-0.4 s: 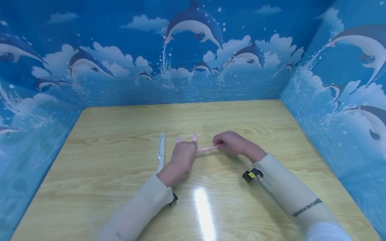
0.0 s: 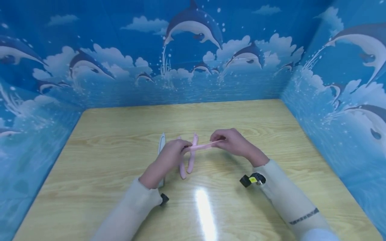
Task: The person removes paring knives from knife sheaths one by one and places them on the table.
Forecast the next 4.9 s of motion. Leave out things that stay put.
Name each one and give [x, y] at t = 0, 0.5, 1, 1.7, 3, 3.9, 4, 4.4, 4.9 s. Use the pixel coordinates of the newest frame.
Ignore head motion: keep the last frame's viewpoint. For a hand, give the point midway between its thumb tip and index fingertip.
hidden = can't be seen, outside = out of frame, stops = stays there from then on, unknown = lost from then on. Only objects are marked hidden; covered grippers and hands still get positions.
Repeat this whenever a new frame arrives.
pink-handled paring knife: [195, 147] [193, 151] [191, 149] [187, 145] [197, 156] [194, 163] [193, 162] [189, 158] [187, 154]
pink knife sheath: [210, 144] [210, 142] [208, 141] [204, 148] [202, 134] [194, 140] [193, 139] [186, 135] [183, 134]
left hand: [190, 148] [189, 154] [188, 152] [181, 141] [197, 156] [196, 153] [195, 152] [190, 148] [188, 146]
right hand: [211, 144] [209, 138] [208, 137] [205, 147] [199, 133] [192, 138] [196, 134] [201, 142] [186, 167]

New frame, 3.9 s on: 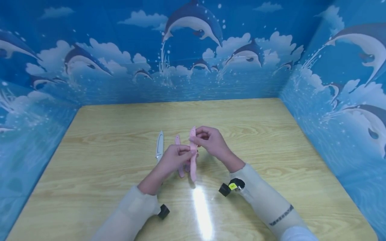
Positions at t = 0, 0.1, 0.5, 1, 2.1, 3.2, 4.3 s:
pink-handled paring knife: [194, 162] [192, 161] [189, 157] [187, 153] [194, 148] [195, 146] [192, 151]
pink knife sheath: [193, 139] [192, 138] [186, 133] [183, 133] [171, 146] [173, 150] [175, 154]
left hand: [195, 152] [194, 151] [189, 147] [187, 145] [168, 144] [173, 150] [174, 153]
right hand: [191, 136] [195, 132] [200, 141] [184, 166] [203, 150] [202, 145] [202, 146]

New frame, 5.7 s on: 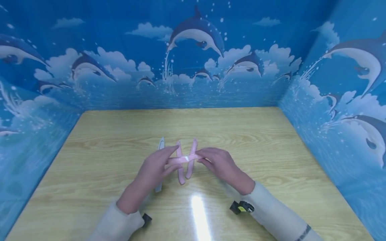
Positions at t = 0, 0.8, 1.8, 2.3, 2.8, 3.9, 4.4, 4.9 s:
pink-handled paring knife: [192, 158] [192, 158] [193, 160] [197, 158] [200, 157] [203, 153] stops
left hand: [179, 157] [179, 161] [175, 162] [170, 161] [167, 161] [173, 160] [177, 162] [177, 160]
right hand: [196, 158] [195, 159] [198, 160] [203, 159] [206, 157] [200, 158] stops

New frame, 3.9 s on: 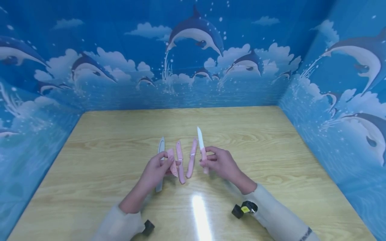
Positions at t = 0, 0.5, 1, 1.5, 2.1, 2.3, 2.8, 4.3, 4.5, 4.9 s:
pink-handled paring knife: [203, 152] [202, 151] [200, 152] [201, 151] [218, 139] [226, 138] [231, 134] [230, 140] [230, 140] [234, 137]
pink knife sheath: [173, 163] [177, 163] [179, 161] [182, 160] [198, 147] [204, 143] [218, 141] [221, 145] stops
left hand: [173, 159] [177, 162] [177, 160] [181, 157] [196, 145] [203, 141] [217, 141] [219, 145] [216, 139] [201, 131]
right hand: [200, 157] [201, 155] [200, 158] [201, 157] [216, 144] [224, 141] [233, 138] [232, 138] [233, 137] [220, 139]

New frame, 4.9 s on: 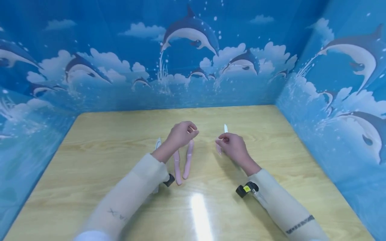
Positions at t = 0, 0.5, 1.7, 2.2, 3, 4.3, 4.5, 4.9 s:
pink-handled paring knife: [189, 161] [189, 161] [193, 163] [195, 157] [190, 168] [196, 163] stops
pink knife sheath: [191, 147] [191, 147] [192, 147] [193, 141] [189, 148] [183, 166] stops
left hand: [197, 132] [188, 138] [190, 149] [193, 144] [190, 150] [181, 167] [180, 160] [182, 166]
right hand: [217, 140] [196, 152] [194, 165] [194, 159] [188, 172] [199, 159] stops

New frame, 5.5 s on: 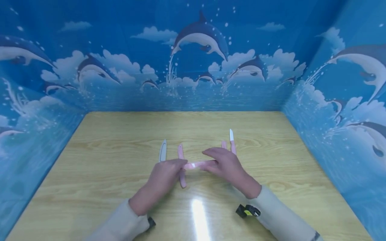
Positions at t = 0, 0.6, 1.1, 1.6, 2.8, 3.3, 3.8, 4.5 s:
pink-handled paring knife: [198, 165] [198, 165] [199, 165] [202, 165] [205, 162] [205, 162] [205, 161] [215, 143]
pink knife sheath: [187, 167] [187, 166] [185, 166] [179, 167] [180, 171] [186, 169] [191, 171] [200, 148]
left hand: [185, 166] [185, 167] [184, 168] [178, 167] [181, 172] [185, 166] [189, 167] [198, 146]
right hand: [201, 161] [202, 166] [204, 166] [209, 166] [206, 167] [203, 167] [204, 166] [214, 146]

